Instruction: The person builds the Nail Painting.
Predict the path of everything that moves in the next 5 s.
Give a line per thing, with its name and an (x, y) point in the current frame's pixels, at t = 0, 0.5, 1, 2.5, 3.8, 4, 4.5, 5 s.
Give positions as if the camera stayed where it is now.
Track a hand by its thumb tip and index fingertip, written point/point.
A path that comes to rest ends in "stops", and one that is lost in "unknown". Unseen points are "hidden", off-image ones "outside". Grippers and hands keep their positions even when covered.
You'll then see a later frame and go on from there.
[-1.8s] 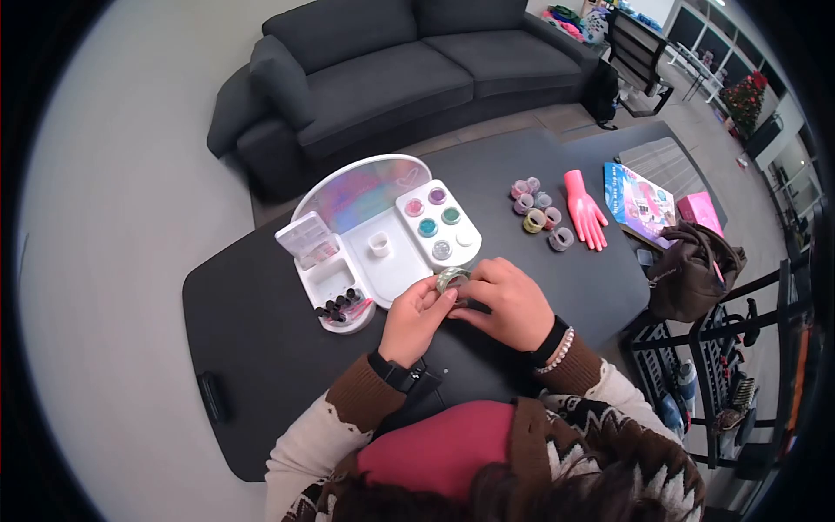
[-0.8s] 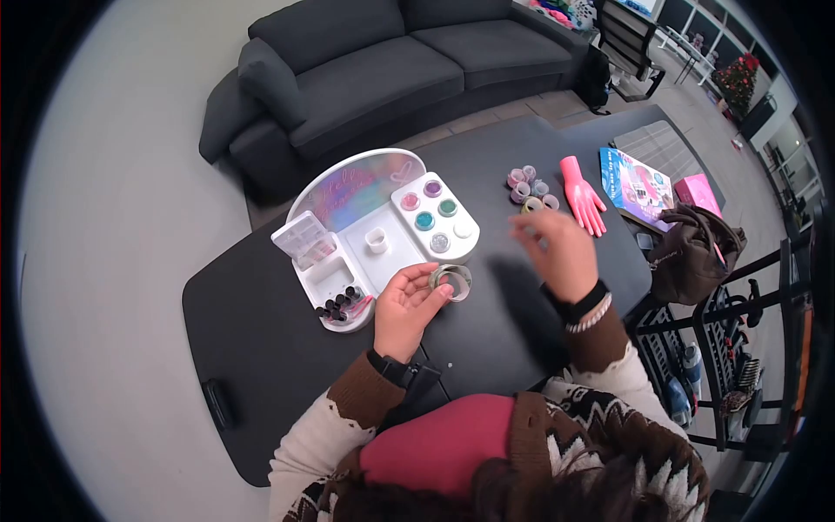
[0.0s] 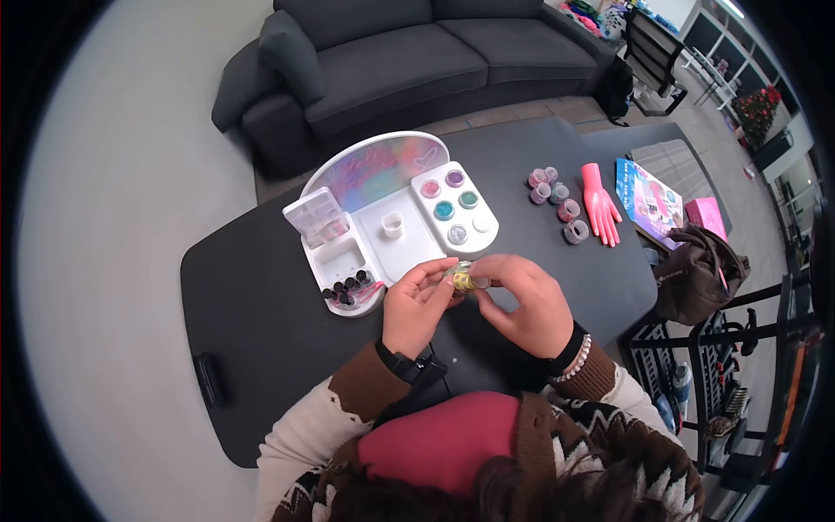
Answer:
green patterned nail foil roll: (459, 279) (457, 275) (455, 273) (455, 289) (448, 274) (449, 273) (442, 273) (454, 278)
yellow nail foil roll: (466, 279) (461, 284) (458, 283) (457, 298) hidden hidden hidden hidden
purple nail foil roll: (540, 193) (540, 193) (540, 193) (540, 193) (457, 285) (452, 285) (449, 282) (456, 284)
left hand: (450, 275)/(452, 256) (446, 273)/(447, 255) (462, 288)/(441, 245) (447, 288)/(410, 227) (435, 274)/(414, 245) stops
right hand: (481, 293)/(479, 271) (484, 293)/(480, 278) (477, 297)/(474, 273) (455, 312)/(462, 268) (472, 294)/(464, 261) (468, 298)/(456, 275) (461, 295)/(458, 269) (547, 181)/(536, 166)

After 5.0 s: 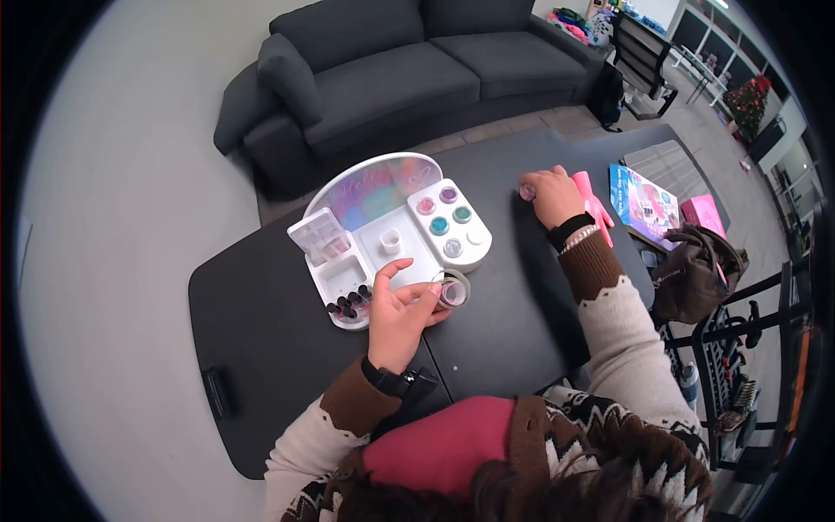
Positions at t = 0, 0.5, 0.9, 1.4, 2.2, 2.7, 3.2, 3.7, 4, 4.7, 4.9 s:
green patterned nail foil roll: (450, 288) (443, 285) (438, 284) (437, 283) (439, 288) (434, 285) (436, 283) (404, 271) (327, 275) (334, 282) (336, 283)
light pink nail foil roll: (527, 191) (457, 284) (445, 292) (444, 297) (450, 299) (447, 296) (443, 293) hidden hidden hidden hidden
left hand: (433, 284)/(409, 259) (426, 281)/(409, 258) (432, 286)/(406, 255) (433, 288)/(394, 257) (441, 295)/(399, 262) (439, 292)/(396, 264) (434, 286)/(395, 255) (397, 277)/(368, 243) (333, 281)/(325, 257) (360, 273)/(365, 270) (454, 317)/(462, 300)
right hand: (537, 192)/(526, 178) (471, 298)/(457, 273) (458, 303)/(451, 285) (457, 313)/(451, 299) (458, 310)/(461, 303) (456, 304)/(457, 296) (456, 302)/(457, 285) (470, 306)/(454, 282) (526, 271)/(517, 251) (581, 253)/(583, 249) (572, 255)/(573, 251)

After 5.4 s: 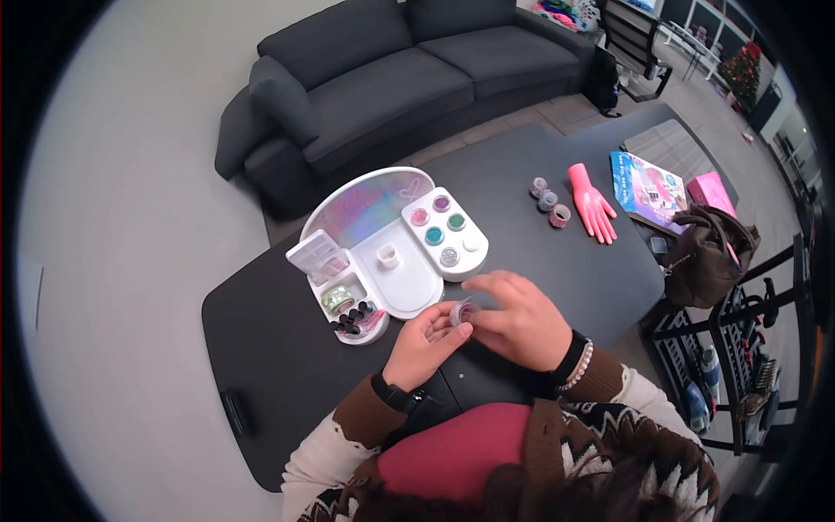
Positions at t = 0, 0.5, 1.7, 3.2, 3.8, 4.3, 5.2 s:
pale pink patterned nail foil roll: (463, 313) (452, 320) (452, 307) (444, 313) (451, 318) stops
red-pink nail foil roll: (558, 215) (558, 215) (558, 215) (452, 314) (454, 322) (449, 327) hidden
left hand: (462, 321)/(464, 300) (442, 313)/(428, 290) (448, 314)/(415, 274) (445, 317)/(417, 278) (446, 320)/(417, 276) (434, 317)/(397, 278) (443, 315)/(439, 288)
right hand: (475, 326)/(477, 311) (469, 332)/(469, 320) (490, 292)/(496, 278) (461, 325)/(449, 304) (452, 321)/(451, 275) (448, 334)/(451, 288) (544, 196)/(551, 168)

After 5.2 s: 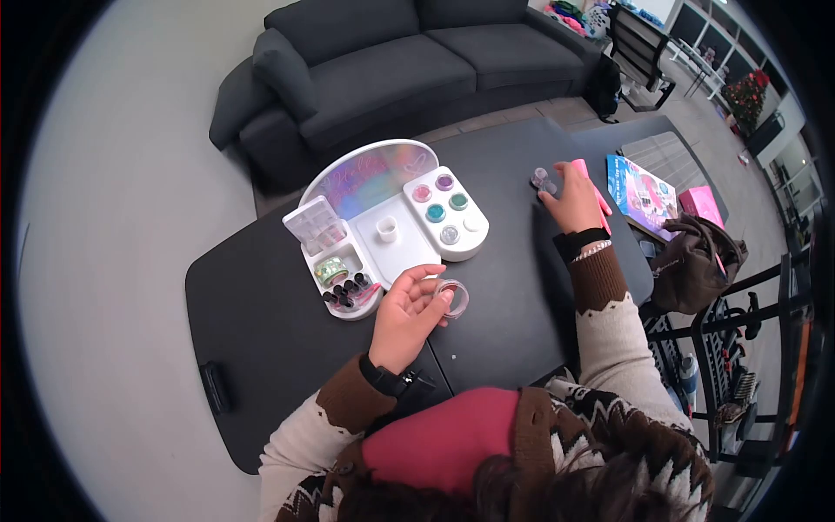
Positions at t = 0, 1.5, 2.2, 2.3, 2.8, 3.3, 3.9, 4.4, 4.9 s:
pale pink patterned nail foil roll: (450, 299) (450, 284) (449, 289) (446, 288) (433, 292) (435, 282) (426, 274) (420, 276) (422, 280)
blue-grey nail foil roll: (548, 189) (453, 288) (449, 298) (447, 296) (442, 290) (437, 284) hidden hidden hidden
small lilac nail foil roll: (539, 177) (539, 177) (539, 177) (539, 177) (539, 177) (539, 177) (465, 249) (422, 271) (421, 275)
left hand: (445, 291)/(440, 265) (445, 294)/(411, 249) (449, 304)/(418, 245) (447, 302)/(418, 245) (429, 294)/(394, 235) (432, 286)/(383, 233) (421, 276)/(411, 246) (414, 276)/(412, 257) (417, 277)/(416, 262)
right hand: (547, 184)/(557, 159) (456, 293)/(470, 245) (454, 289)/(468, 242) (452, 288)/(464, 241) (431, 308)/(441, 263) (472, 273)/(465, 227) (486, 243)/(474, 221) (437, 285)/(431, 267) (442, 292)/(433, 277)

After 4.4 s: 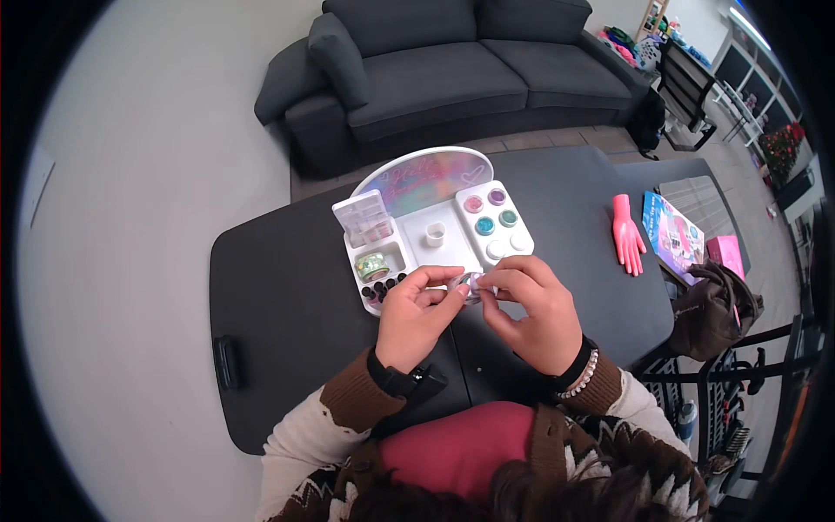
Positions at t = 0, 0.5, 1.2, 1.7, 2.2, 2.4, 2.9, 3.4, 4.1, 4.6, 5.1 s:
pale pink patterned nail foil roll: (468, 287) (469, 291) (467, 286) (426, 261) (392, 258) (394, 256) (396, 250) (394, 250) (393, 257) stops
left hand: (461, 286)/(460, 266) (463, 287)/(463, 272) (460, 285)/(464, 267) (393, 258)/(407, 252) (366, 273)/(359, 252) (374, 276)/(370, 256) (382, 273)/(373, 250) (371, 271)/(361, 248) (368, 266)/(352, 251) (366, 273)/(359, 252) (364, 277)/(364, 257)
right hand: (485, 299)/(484, 281) (489, 307)/(484, 291) (483, 304)/(476, 277) (432, 278)/(415, 235) (390, 257)/(395, 232) (388, 258)/(402, 238) (388, 257)/(406, 235) (387, 259)/(399, 236) (392, 262)/(394, 242) stops

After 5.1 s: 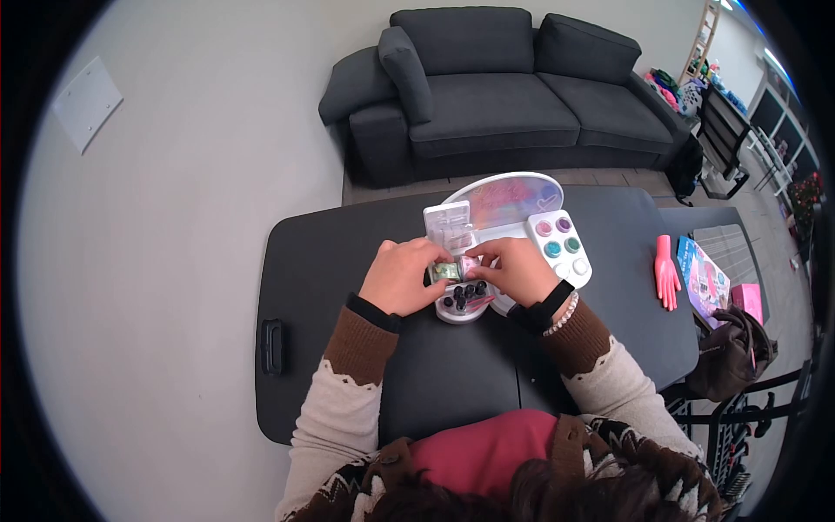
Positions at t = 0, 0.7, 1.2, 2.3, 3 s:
pink plastic practice hand: (665, 273) (665, 273) (665, 267) (515, 247) (514, 257)
left hand: (443, 280)/(445, 261) (452, 279)/(446, 255) (435, 256)/(426, 242) (408, 275)/(421, 262) (397, 271)/(412, 261)
right hand: (473, 270)/(472, 256) (519, 262)/(520, 246) (652, 282)/(671, 257) (511, 280)/(526, 229) (545, 248)/(552, 216)

